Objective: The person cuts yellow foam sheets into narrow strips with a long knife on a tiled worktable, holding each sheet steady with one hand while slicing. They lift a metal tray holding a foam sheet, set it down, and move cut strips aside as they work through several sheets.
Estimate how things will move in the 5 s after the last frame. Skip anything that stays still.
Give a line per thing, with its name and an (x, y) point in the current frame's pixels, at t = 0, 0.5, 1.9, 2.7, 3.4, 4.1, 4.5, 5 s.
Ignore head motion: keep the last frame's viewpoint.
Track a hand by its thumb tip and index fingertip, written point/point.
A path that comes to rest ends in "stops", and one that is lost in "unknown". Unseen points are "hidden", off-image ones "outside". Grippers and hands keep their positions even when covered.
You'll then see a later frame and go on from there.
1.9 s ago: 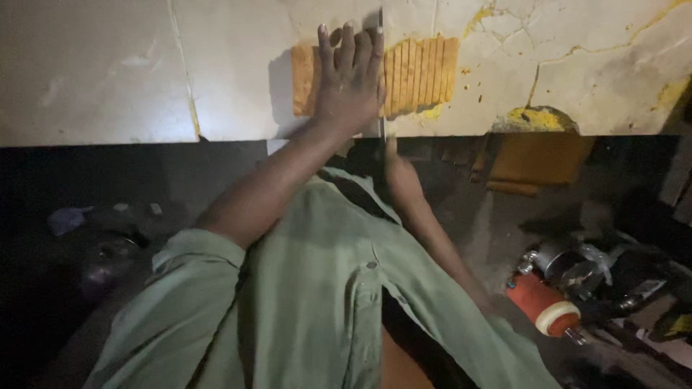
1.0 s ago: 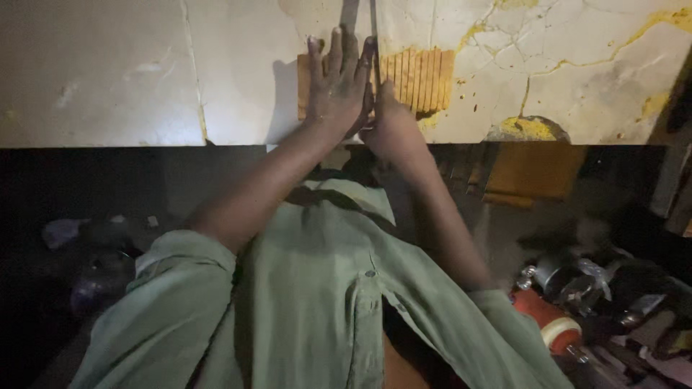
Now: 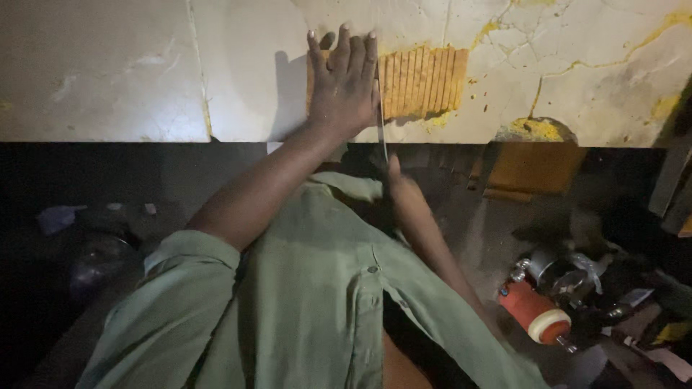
long wooden-handled knife: (382, 128) (382, 124) (368, 89) (369, 138) (364, 136) (358, 134) (340, 32) (345, 68)
left hand: (370, 88)/(363, 38) (372, 85)/(367, 38) (359, 79)/(355, 32) (352, 82)/(347, 35) (342, 80)/(341, 35) (341, 76)/(336, 30) (338, 69)/(334, 23) (333, 73)/(330, 25)
right hand: (384, 183)/(389, 165) (382, 188)/(392, 148) (364, 173)/(380, 126) (364, 207)/(375, 163) (352, 214)/(371, 174) (350, 203)/(363, 170) (341, 128)/(352, 85) (346, 161)/(362, 112)

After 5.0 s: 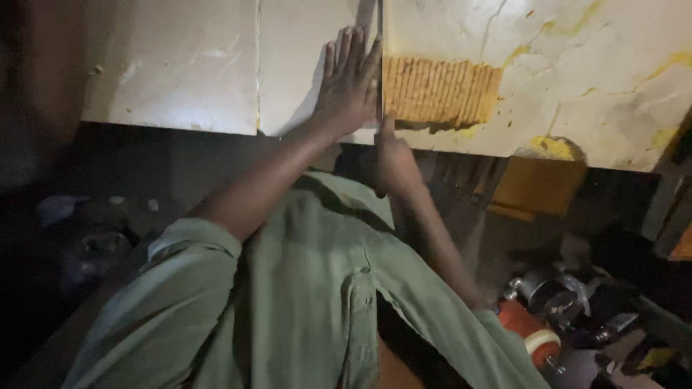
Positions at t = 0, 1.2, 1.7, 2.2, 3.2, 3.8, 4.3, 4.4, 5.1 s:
long wooden-handled knife: (381, 76) (374, 63) (362, 106) (504, 63) outside (328, 73) (477, 90) (490, 59) outside
yellow foam block cut into strips: (424, 91) (423, 88) (424, 91) (422, 85) outside outside stops
left hand: (372, 79)/(377, 34) (367, 80)/(366, 39) (362, 78)/(361, 40) (322, 108)/(326, 74) outside outside (366, 47)/(347, 3) (369, 38)/outside (365, 28)/outside
right hand: (373, 164)/(392, 118) (351, 142)/(370, 106) (353, 158)/(362, 157) (500, 126)/(492, 128) (175, 4)/outside (375, 118)/(380, 89) (531, 125)/(534, 102) (549, 93)/(551, 72) outside

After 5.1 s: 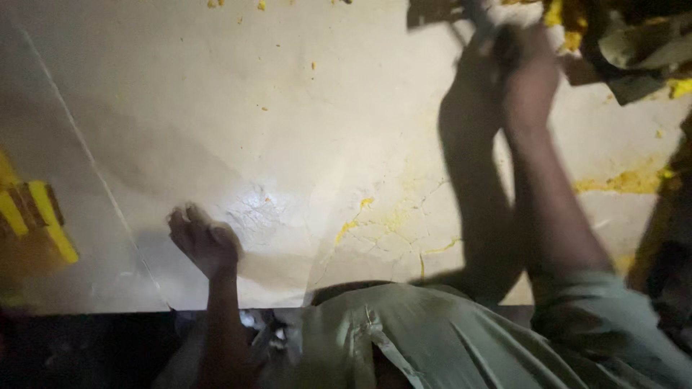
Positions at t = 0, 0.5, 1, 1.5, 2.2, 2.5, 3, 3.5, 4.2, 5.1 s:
long wooden-handled knife: (479, 16) (554, 189) hidden hidden (644, 262) stops
rectangular metal tray: hidden hidden hidden hidden hidden hidden (566, 283) outside (338, 272) (331, 223)
black-handled palette knife: hidden hidden hidden hidden hidden hidden hidden hidden (682, 228) (500, 233)
whole yellow foam sheet: hidden hidden hidden hidden hidden hidden hidden hidden (340, 274) (330, 228)
left hand: (217, 220)/(191, 203) (215, 208)/(188, 189) (304, 260)/(286, 236) (440, 271)/(449, 233) (455, 274)/(468, 237) (453, 279)/(467, 243) (458, 285)/(468, 242) outside (356, 317)/(354, 319) (227, 196)/(198, 182)
right hand: (513, 46)/(500, 41) (556, 227)/(573, 225) (439, 307)/(470, 303) (445, 317)/(452, 312) (603, 251)/(609, 253) (496, 243)/(499, 242) (563, 302)/(563, 302) outside (665, 280)/(689, 270) (481, 259)/(480, 247)

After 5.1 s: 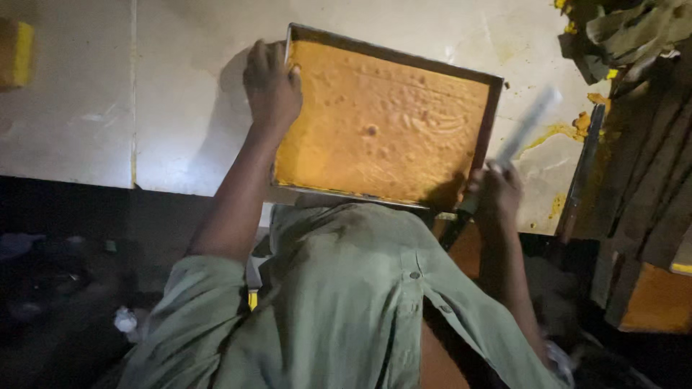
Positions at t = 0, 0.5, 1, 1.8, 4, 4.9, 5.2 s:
rectangular metal tray: (386, 119) (384, 126) (388, 130) (388, 113) (392, 146) (381, 162) (380, 159)
black-handled palette knife: (510, 149) (476, 36) (512, 89) (500, 134) (355, 161) (316, 240) (417, 175)
whole yellow foam sheet: (383, 124) (385, 129) (386, 133) (385, 109) (389, 148) (380, 162) (381, 159)
left hand: (297, 68)/(278, 40) (308, 70)/(293, 42) (308, 68)/(297, 43) (303, 65)/(307, 42) (285, 131)/(278, 122) (308, 82)/(295, 87) (298, 77)/(286, 77)
right hand: (492, 172)/(489, 166) (371, 53)/(357, 20) (517, 84)/(502, 80) (502, 162)/(499, 127) (368, 204)/(364, 160) (307, 244)/(301, 229) (407, 214)/(421, 186)

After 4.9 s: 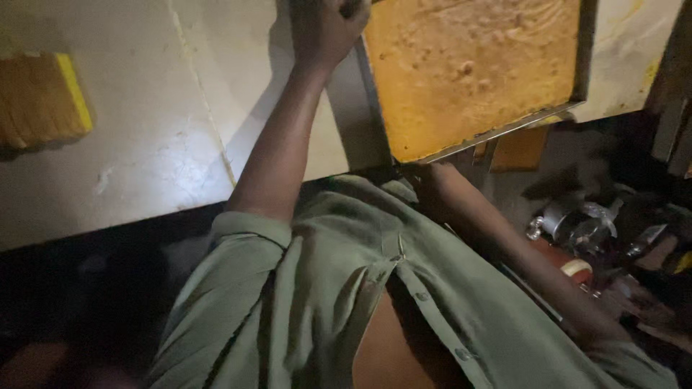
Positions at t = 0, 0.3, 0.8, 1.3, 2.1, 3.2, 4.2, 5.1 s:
rectangular metal tray: (476, 70) (443, 66) (398, 49) (396, 13) (386, 12) outside outside outside
black-handled palette knife: (416, 175) (535, 73) outside hidden hidden hidden hidden hidden
whole yellow foam sheet: (472, 70) (463, 66) (421, 55) (454, 28) hidden hidden (441, 32) (441, 32)
left hand: outside/(350, 7) outside outside (311, 7)/(295, 28) (283, 48)/(269, 25) (336, 42)/outside (509, 80)/(516, 52) (457, 93)/(449, 77)
right hand: (410, 182)/(396, 169) (529, 120)/(539, 84) outside outside (540, 14)/(531, 21) (642, 25)/outside outside outside

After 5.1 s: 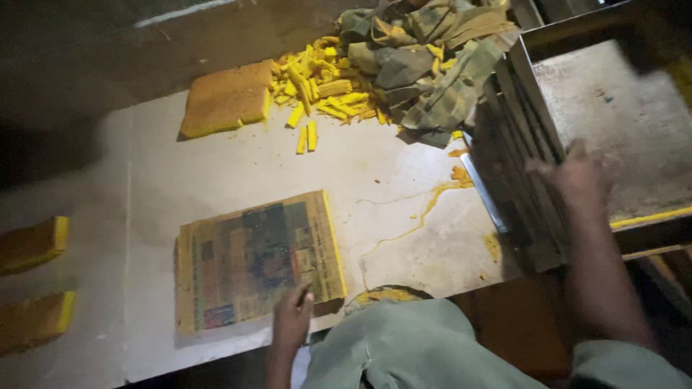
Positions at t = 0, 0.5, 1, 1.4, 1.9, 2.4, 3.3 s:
newspaper liner: (259, 260) (259, 260) (259, 260) (259, 260) (266, 262) (273, 257) (276, 259)
left hand: (308, 296)/(307, 285) (296, 335)/(295, 324) (208, 274)/(206, 263) (196, 247)/(190, 233) (201, 232)/(204, 228) (212, 247)/(192, 244) (278, 288)/(271, 273)
right hand: (544, 154)/(596, 128) (555, 178)/(594, 163) (391, 254)/(410, 220) (385, 267)/(399, 237) (372, 270)/(379, 239) (385, 266)/(369, 246) (380, 258)/(368, 234)

